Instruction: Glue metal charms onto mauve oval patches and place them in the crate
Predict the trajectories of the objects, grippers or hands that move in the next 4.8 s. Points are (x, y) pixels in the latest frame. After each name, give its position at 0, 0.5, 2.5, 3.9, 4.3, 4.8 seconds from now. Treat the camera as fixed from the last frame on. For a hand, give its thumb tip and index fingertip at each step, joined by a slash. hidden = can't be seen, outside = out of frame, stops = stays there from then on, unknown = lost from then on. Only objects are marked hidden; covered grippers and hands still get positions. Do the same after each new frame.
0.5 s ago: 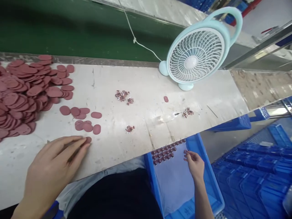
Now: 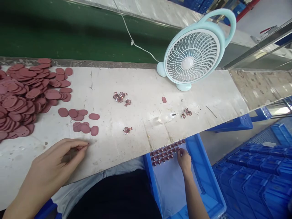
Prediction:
clear plastic glue bottle: (162, 119) (162, 119) (153, 158) (158, 123) stops
mauve oval patch: (80, 147) hidden (106, 166) (97, 163) (92, 164) (102, 167)
metal charm: (128, 130) (128, 130) (128, 130) (127, 130) (120, 143) (110, 161)
right hand: (177, 150)/(178, 148) (178, 147)/(179, 147) (130, 165)/(134, 152) (125, 131)/(130, 136) (115, 147)/(116, 141) (104, 170)/(100, 164)

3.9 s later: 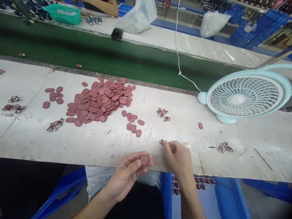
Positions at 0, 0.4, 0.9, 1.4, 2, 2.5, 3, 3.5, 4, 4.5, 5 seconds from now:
clear plastic glue bottle: (196, 147) (196, 147) (196, 147) (196, 147) (196, 147) (196, 147) (196, 147) (196, 147) (196, 147) (198, 150) (196, 172)
mauve oval patch: (145, 160) (142, 159) (149, 164) (150, 165) (153, 165) (186, 172) (207, 201) (198, 196) (206, 192) hidden hidden
metal charm: (163, 142) (161, 152) (154, 163) (153, 163) (156, 164) (192, 174) (207, 200) (198, 195) (206, 191) hidden hidden
mauve oval patch: (139, 133) (139, 133) (139, 133) (139, 133) (139, 133) (139, 135) (140, 138) (132, 143) (125, 148) (148, 167) (153, 170)
left hand: (142, 160)/(147, 154) (140, 160)/(143, 153) (147, 168)/(148, 158) (148, 168)/(148, 170) (150, 168)/(151, 170) (139, 143)/(145, 138) (142, 142)/(147, 137) (136, 141)/(136, 138) (127, 146)/(129, 142) (147, 169)/(151, 159) (156, 180)/(155, 163)
right hand: (164, 142)/(165, 149) (160, 153)/(159, 148) (153, 167)/(149, 162) (153, 168)/(150, 162) (156, 169)/(154, 164) (192, 178)/(192, 173) (209, 197)/(209, 200) (197, 194)/(199, 194) (213, 186)/(209, 188) (206, 146)/(195, 142) (194, 173)/(182, 162)

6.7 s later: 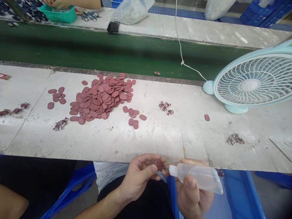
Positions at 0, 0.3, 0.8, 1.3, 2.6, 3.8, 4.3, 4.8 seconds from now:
clear plastic glue bottle: (198, 177) (195, 176) (203, 144) hidden (203, 140) stops
mauve oval patch: (159, 165) (158, 165) (153, 160) (134, 147) (144, 154) (149, 158) (170, 157) (201, 173)
metal charm: (170, 112) (170, 112) (170, 112) (169, 112) (149, 152) (153, 155) (175, 154) (206, 173)
left hand: (158, 166)/(160, 157) (158, 166)/(159, 158) (150, 162)/(152, 154) (131, 147)/(133, 141) (141, 160)/(141, 151) (147, 163)/(147, 164) (135, 137)/(139, 127) (137, 140)/(145, 137)
right hand: (185, 173)/(184, 162) (181, 173)/(182, 162) (213, 139)/(206, 135) (174, 97)/(172, 104) (144, 155)/(143, 151) (152, 162)/(149, 156) (178, 156)/(174, 153) (211, 176)/(207, 172)

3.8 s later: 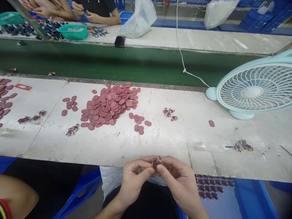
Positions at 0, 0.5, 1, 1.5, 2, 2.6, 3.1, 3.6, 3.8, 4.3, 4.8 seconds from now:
clear plastic glue bottle: (209, 147) (209, 147) (209, 147) (209, 147) (209, 147) (209, 147) (211, 148) (214, 188) (210, 188) (209, 187) (213, 188)
mauve oval patch: (156, 164) (176, 163) (209, 181) (239, 207) (222, 200) (224, 195) hidden hidden hidden hidden hidden
metal charm: (159, 161) (182, 161) (215, 181) (239, 206) (222, 199) (224, 194) hidden hidden hidden hidden hidden
mauve oval patch: hidden hidden hidden hidden hidden (145, 156) (166, 170) stops
mauve oval patch: hidden hidden (147, 142) (143, 133) stops
left hand: (153, 169)/(154, 170) (141, 142)/(145, 133) (143, 146)/(151, 143) (145, 149)/(159, 153) unknown
right hand: (159, 167)/(156, 161) (184, 163)/(180, 159) (219, 185)/(214, 180) (239, 202)/(239, 203) (220, 198)/(222, 197) (236, 193)/(236, 196) (222, 145)/(209, 139) (204, 181)/(201, 168) (195, 180)/(197, 169) (193, 180)/(196, 169) (199, 182)/(199, 170)

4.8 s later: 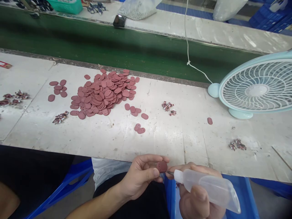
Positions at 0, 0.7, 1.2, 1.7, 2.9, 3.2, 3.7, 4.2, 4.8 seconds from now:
clear plastic glue bottle: (210, 187) (210, 151) (205, 143) stops
mauve oval patch: (162, 167) (158, 163) (144, 157) (137, 156) (152, 165) (154, 166) (154, 163) (156, 162) (221, 188)
metal charm: (173, 113) (173, 113) (173, 113) hidden (162, 166) (159, 165) (158, 161) (160, 160) (229, 191)
mauve oval patch: (141, 131) (141, 131) (141, 131) (141, 131) (141, 131) (141, 131) (141, 131) (141, 131) (140, 137)
metal charm: hidden hidden (169, 104) (172, 120) stops
metal charm: hidden hidden (164, 104) (163, 122) (162, 131) stops
left hand: (161, 172)/(162, 159) (157, 167)/(158, 156) (142, 159)/(144, 151) (135, 156)/(137, 148) (151, 173)/(151, 160) (153, 175)/(150, 163) (150, 168)/(151, 169) (153, 168)/(154, 168) (142, 134)/(147, 130)
right hand: (196, 180)/(196, 168) (221, 150)/(209, 141) (175, 124)/(174, 115) (155, 140)/(159, 123) (161, 168)/(164, 168) (157, 166)/(159, 168) (156, 165)/(157, 166) (160, 165)/(160, 165) (232, 194)/(231, 193)

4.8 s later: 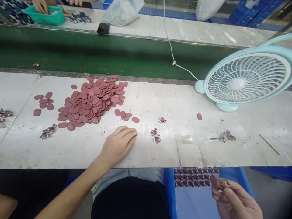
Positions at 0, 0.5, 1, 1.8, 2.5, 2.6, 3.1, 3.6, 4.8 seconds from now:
clear plastic glue bottle: (195, 140) (195, 140) (195, 140) (195, 140) (196, 173) (194, 180) (187, 179) (193, 182) (199, 143)
mauve oval patch: (214, 182) (222, 187) (215, 180) hidden hidden hidden hidden hidden hidden
metal charm: (223, 184) (222, 186) (215, 179) hidden hidden hidden hidden hidden hidden
mauve oval patch: (133, 142) (135, 148) (132, 147) (144, 160) (154, 170) (153, 170) (151, 169) (151, 169) (136, 163)
left hand: (134, 138)/(139, 134) (138, 146)/(139, 142) (130, 142)/(134, 140) (144, 158)/(144, 152) (153, 173)/(153, 163) (152, 175)/(153, 164) (152, 174)/(152, 163) (150, 173)/(151, 162) (135, 164)/(136, 157)
right hand: (224, 187)/(224, 186) (223, 184)/(223, 185) (212, 178)/(214, 177) (228, 166)/(204, 162) (188, 171)/(183, 160) (182, 176)/(183, 164) (174, 174)/(178, 163) (176, 178)/(179, 165) (191, 138)/(181, 135)

